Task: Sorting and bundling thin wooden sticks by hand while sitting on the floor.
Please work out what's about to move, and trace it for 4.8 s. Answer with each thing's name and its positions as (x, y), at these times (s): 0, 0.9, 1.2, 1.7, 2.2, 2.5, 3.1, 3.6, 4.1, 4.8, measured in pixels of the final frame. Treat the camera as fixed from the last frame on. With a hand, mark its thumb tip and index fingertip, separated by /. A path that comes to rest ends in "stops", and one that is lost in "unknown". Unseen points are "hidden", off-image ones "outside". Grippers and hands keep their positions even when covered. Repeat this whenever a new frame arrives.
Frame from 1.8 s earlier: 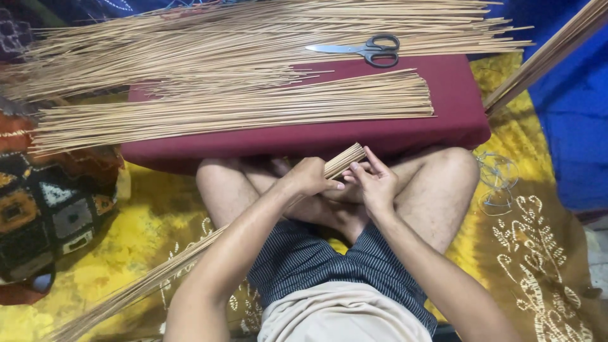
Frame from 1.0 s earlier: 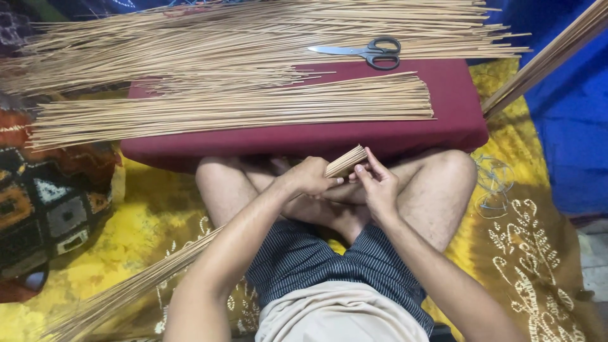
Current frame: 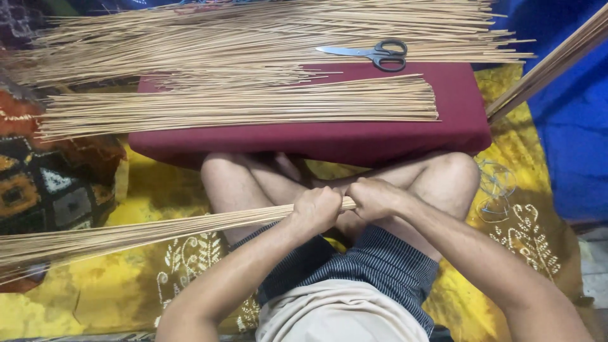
bundle of thin wooden sticks: (190, 225) (192, 228) (196, 237) (191, 228) (195, 237) (191, 231) (196, 235) (189, 233) (194, 234) (185, 236)
left hand: (337, 212)/(329, 203) (336, 207)/(331, 197) (335, 215)/(324, 219) (331, 209)/(325, 207) (333, 218)/(325, 220) (328, 212)/(324, 208) (331, 213)/(321, 220) (329, 210)/(324, 205) (337, 204)/(325, 203) (318, 213)/(317, 210)
right hand: (356, 214)/(363, 209) (356, 201)/(366, 195) (354, 181)/(362, 181) (357, 209)/(365, 202) (358, 186)/(360, 186) (357, 209)/(363, 198) (354, 191)/(360, 184) (353, 205)/(362, 200) (347, 202)/(355, 181) (359, 148)/(334, 168)

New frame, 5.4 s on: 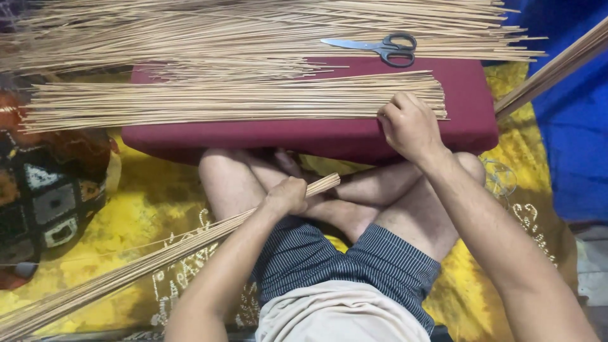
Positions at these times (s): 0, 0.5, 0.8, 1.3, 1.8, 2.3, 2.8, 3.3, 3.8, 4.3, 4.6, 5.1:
bundle of thin wooden sticks: (171, 253) (169, 253) (166, 252) (187, 249) (184, 260) (181, 253) (195, 247) (198, 241) (197, 243) (190, 237) (188, 225) (193, 228)
single thin wooden stick: hidden hidden hidden (216, 167) (194, 229) (211, 232) (215, 233) hidden hidden hidden hidden hidden
left hand: (301, 205)/(298, 197) (298, 205)/(297, 199) (297, 203)/(296, 198) (316, 203)/(307, 199) (313, 200)/(307, 196) (314, 201)/(308, 199) (348, 191)/(325, 184) (345, 193)/(324, 186) (342, 188)/(323, 183) (339, 200)/(325, 194) (337, 204)/(328, 196) (339, 213)/(328, 217)
right hand: (383, 117)/(385, 115) (378, 114)/(383, 116) (376, 112)/(382, 115) (371, 163)/(367, 157) (352, 197)/(346, 192) (386, 179)/(379, 171) (363, 168)/(374, 151) (353, 167)/(368, 146) (352, 167)/(368, 146) (357, 178)/(383, 136) (360, 206)/(362, 199) (356, 175)/(352, 166)

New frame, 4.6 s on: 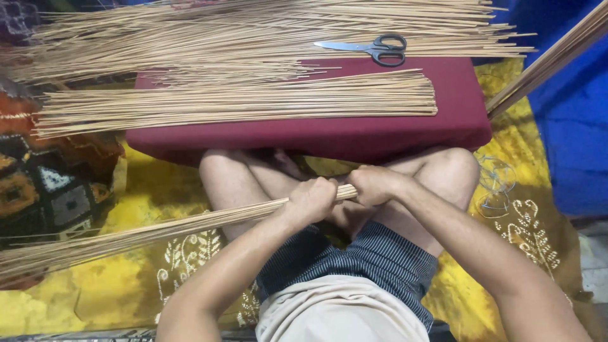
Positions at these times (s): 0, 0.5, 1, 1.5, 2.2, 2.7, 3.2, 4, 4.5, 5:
bundle of thin wooden sticks: (190, 225) (194, 227) (187, 223) (190, 229) (188, 235) (187, 218) (195, 231) (194, 238) (190, 223) (189, 233)
left hand: (335, 202)/(326, 194) (336, 210)/(325, 215) (320, 199)/(319, 197) (327, 205)/(319, 211) (329, 206)/(313, 202) (319, 199)/(319, 197) (325, 203)/(317, 204) (329, 205)/(321, 197) (326, 204)/(318, 198) (329, 207)/(323, 201)
right hand: (358, 204)/(360, 197) (353, 173)/(348, 164) (349, 200)/(360, 194) (341, 178)/(352, 178) (350, 187)/(355, 178) (349, 207)/(355, 193) (348, 171)/(354, 172) (345, 187)/(353, 179) (359, 159)/(353, 152) (385, 128)/(345, 145)

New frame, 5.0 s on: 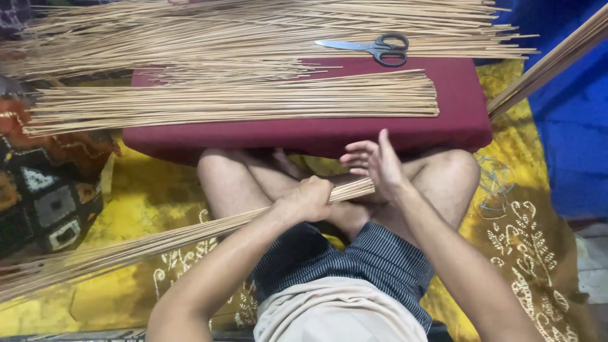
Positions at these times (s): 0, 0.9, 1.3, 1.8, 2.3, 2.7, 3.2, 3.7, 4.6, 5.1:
bundle of thin wooden sticks: (190, 234) (178, 257) (176, 257) (168, 252) (185, 251) (188, 257) (181, 258) (191, 252) (206, 241) (200, 241)
single thin wooden stick: hidden hidden hidden (247, 132) (224, 225) (207, 230) (205, 225) (225, 237) hidden hidden
left hand: (331, 208)/(325, 203) (306, 199)/(302, 194) (305, 202)/(302, 197) (305, 204)/(303, 202) (308, 194)/(304, 188) (318, 203)/(314, 200) (319, 195)/(313, 201) (335, 197)/(322, 193) (349, 190)/(328, 181) (348, 210)/(330, 201)
right hand: (388, 129)/(348, 146) (360, 120)/(363, 119) (360, 116)/(363, 118) (369, 135)/(373, 131) (351, 197)/(347, 196) (353, 201)/(345, 198) (372, 187)/(368, 184) (375, 165)/(383, 150) (354, 170)/(372, 146) (409, 137)/(372, 140)

